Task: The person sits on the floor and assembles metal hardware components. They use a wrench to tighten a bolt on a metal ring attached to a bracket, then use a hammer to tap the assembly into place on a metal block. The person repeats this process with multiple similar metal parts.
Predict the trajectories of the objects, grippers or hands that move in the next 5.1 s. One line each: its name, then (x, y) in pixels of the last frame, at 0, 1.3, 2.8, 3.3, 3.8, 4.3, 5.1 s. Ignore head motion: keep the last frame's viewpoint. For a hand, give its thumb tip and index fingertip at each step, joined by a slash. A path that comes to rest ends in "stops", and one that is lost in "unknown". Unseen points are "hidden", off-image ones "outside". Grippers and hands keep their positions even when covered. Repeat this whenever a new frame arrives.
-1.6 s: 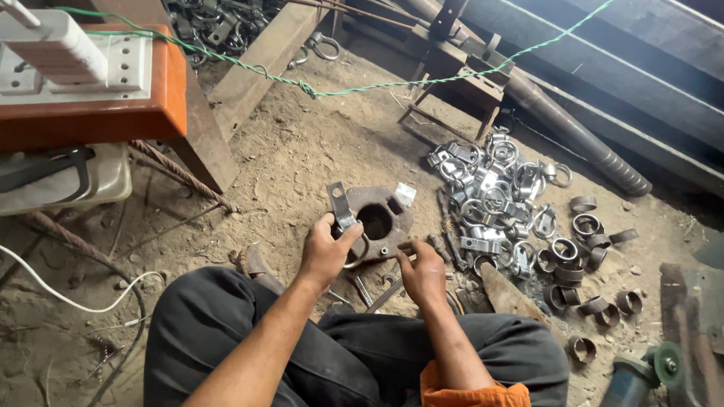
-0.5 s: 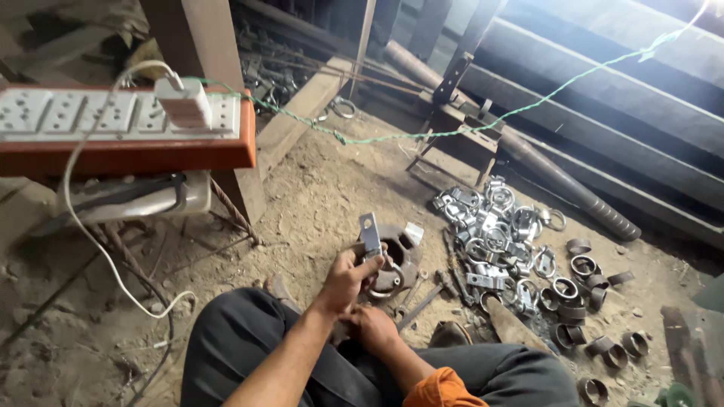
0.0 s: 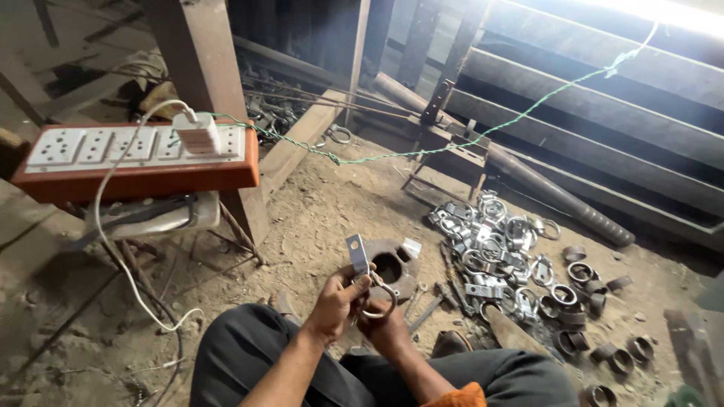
metal ring with bracket: (368, 279) (387, 275) (383, 276) (380, 278) (387, 273) (383, 280) (375, 289)
short steel bolt: hidden (402, 273) (397, 281) (395, 287) (389, 278) (389, 284) hidden
left hand: (367, 277)/(374, 269) (382, 268)/(392, 271) (389, 285)/(391, 277) (389, 279)/(388, 279) (381, 263)/(395, 271) (381, 262)/(378, 286) (383, 273)/(371, 284)
right hand: (360, 318)/(362, 312) (416, 274)/(417, 269) (402, 287)/(403, 279) (392, 293)/(393, 279) (390, 290)/(382, 286) (402, 297)/(401, 286) (386, 299)/(388, 290)

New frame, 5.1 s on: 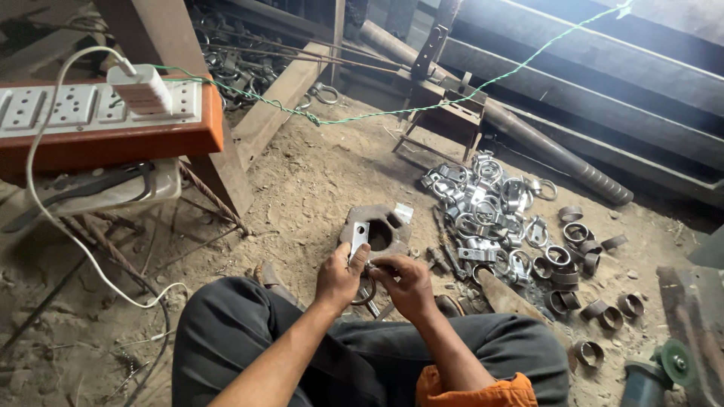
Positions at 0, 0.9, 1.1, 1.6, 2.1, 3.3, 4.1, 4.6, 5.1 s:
metal ring with bracket: (361, 262) (362, 258) (365, 256) (364, 253) (363, 258) (345, 246) (346, 251) (339, 250) (354, 263)
silver wrench: (372, 308) (372, 308) (372, 308) (372, 308) (372, 308) hidden hidden (363, 293) (399, 271)
small steel nut: (372, 268) (372, 264) (374, 259) (373, 256) (373, 262) (354, 247) (354, 251) (355, 256) (357, 261)
left hand: (368, 246)/(357, 257) (368, 242)/(359, 257) (369, 239)/(363, 253) (368, 235)/(364, 251) (369, 240)/(359, 256) (338, 227)/(350, 241) (341, 230)/(348, 247) (337, 229)/(343, 247) (343, 237)/(355, 254)
right hand: (371, 273)/(374, 263) (396, 256)/(379, 264) (404, 252)/(380, 259) (382, 255)/(377, 255) (377, 266)/(376, 257) (375, 321)/(384, 313) (372, 323)/(379, 316) (360, 303)/(364, 297) (398, 269)/(384, 268)

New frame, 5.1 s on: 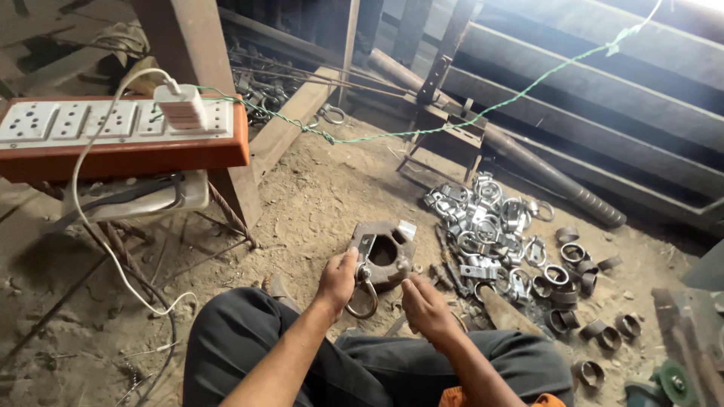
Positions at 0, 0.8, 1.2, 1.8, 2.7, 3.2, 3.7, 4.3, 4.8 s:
metal ring with bracket: (363, 275) (369, 276) (366, 263) (375, 265) (365, 265) (384, 262) (488, 247) (516, 243) (512, 247)
silver wrench: (408, 283) (387, 285) (379, 287) (400, 284) (408, 268) (416, 272) (479, 287) (536, 269) (537, 269)
left hand: (353, 249)/(364, 266) (357, 249)/(366, 267) (357, 246)/(360, 257) (364, 252)/(374, 265) (367, 257)/(358, 244) (374, 254)/(368, 244) (417, 308)/(415, 299) (421, 297)/(413, 295) (430, 297)/(425, 290)
right hand: (407, 281)/(392, 280) (385, 287)/(385, 294) (380, 291)/(374, 287) (390, 290)/(387, 288) (386, 288)/(395, 267) (396, 275)/(391, 276) (510, 258)/(490, 266) (532, 255)/(516, 263) (529, 256)/(511, 264)

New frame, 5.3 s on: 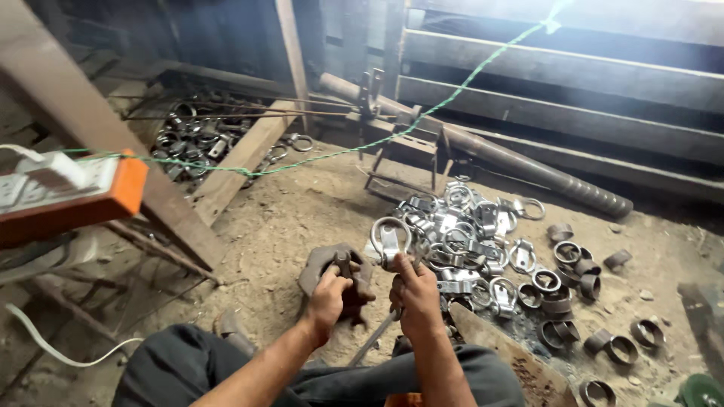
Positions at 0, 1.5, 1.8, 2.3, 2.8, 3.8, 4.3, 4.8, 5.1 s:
metal ring with bracket: (390, 241) (294, 287) (289, 287) (273, 281) (282, 282) (278, 276) (286, 280) stops
silver wrench: hidden (320, 298) (316, 301) (310, 307) (299, 310) (319, 312) (317, 316) (310, 353) (314, 315)
dark rusty wrench: (343, 267) (286, 348) (289, 357) (283, 349) (285, 360) (273, 354) stops
left hand: (346, 282)/(357, 272) (269, 292)/(302, 281) (280, 292)/(310, 295) (274, 282)/(292, 289) (279, 283)/(300, 292) (278, 279)/(295, 292) (283, 283)/(302, 298) stops
right hand: (401, 256)/(391, 268) (308, 311)/(306, 300) (300, 317)/(298, 308) (300, 312)/(301, 295) (304, 313)/(296, 294) (316, 319)/(313, 304) (319, 317)/(322, 336) (315, 320)/(306, 343) (312, 318)/(326, 332)

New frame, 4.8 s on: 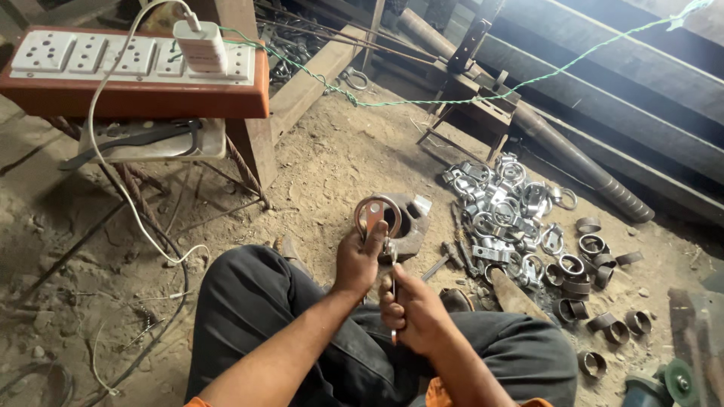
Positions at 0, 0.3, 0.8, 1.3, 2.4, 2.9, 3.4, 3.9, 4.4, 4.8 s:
metal ring with bracket: (377, 220) (383, 220) (382, 221) (384, 223) (377, 221) (387, 228) (384, 223) (392, 235) (394, 244) (387, 225)
silver wrench: (394, 296) (404, 262) (394, 291) (407, 261) (400, 269) (401, 266) (395, 288) (405, 268) (400, 273) (387, 296)
dark rusty wrench: (370, 293) (369, 293) (367, 292) (367, 294) (357, 293) (365, 299) (364, 301) (362, 303) (356, 314) (359, 309)
left hand: (381, 226)/(382, 245) (382, 225)/(388, 242) (384, 226)/(385, 237) (385, 227)/(390, 248) (384, 225)/(382, 243) (389, 229)/(386, 252) (387, 228)/(382, 246) (392, 236)/(391, 259) (392, 241)/(393, 259) (388, 228)/(382, 242)
right hand: (401, 267)/(391, 286) (406, 264)/(411, 280) (399, 265)/(396, 289) (405, 263)/(412, 277) (402, 267)/(402, 291) (403, 266)/(410, 284) (401, 267)/(399, 294) (404, 268)/(417, 279) (401, 274)/(411, 287) (398, 266)/(395, 292)

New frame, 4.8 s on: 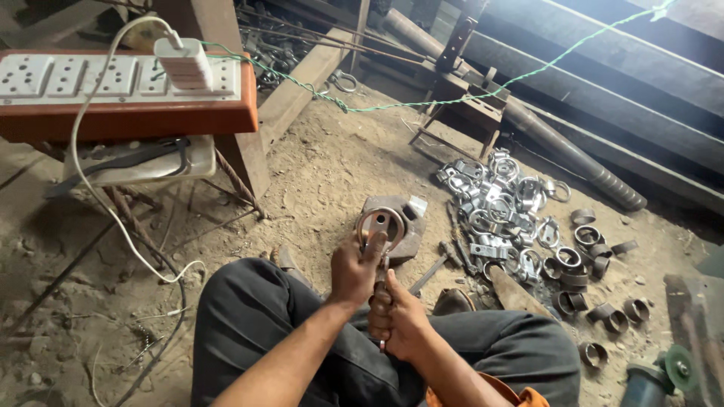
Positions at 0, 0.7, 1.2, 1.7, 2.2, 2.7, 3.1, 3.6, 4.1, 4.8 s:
metal ring with bracket: (380, 232) (383, 237) (373, 232) (385, 236) (372, 235) (370, 231) (376, 234) (375, 231) (379, 228) (388, 250)
silver wrench: (384, 303) (397, 273) (378, 303) (397, 270) (382, 279) (393, 269) (386, 267) (377, 301) (397, 295) (416, 254)
dark rusty wrench: (357, 318) (362, 310) (363, 313) (362, 308) (358, 312) (353, 304) (361, 310) hidden hidden hidden
left hand: (382, 235)/(376, 249) (386, 239)/(388, 265) (372, 239)/(374, 258) (384, 239)/(386, 261) (369, 238)/(372, 257) (371, 233)/(372, 251) (373, 234)/(378, 250) (376, 234)/(372, 255) (378, 230)/(372, 248) (384, 259)/(384, 258)
right hand: (393, 273)/(391, 299) (399, 275)/(407, 286) (390, 273)/(388, 301) (397, 271)/(408, 281) (387, 273)/(388, 298) (395, 268)/(401, 287) (388, 269)/(391, 289) (389, 273)/(386, 298) (404, 267)/(396, 289) (404, 252)/(408, 256)

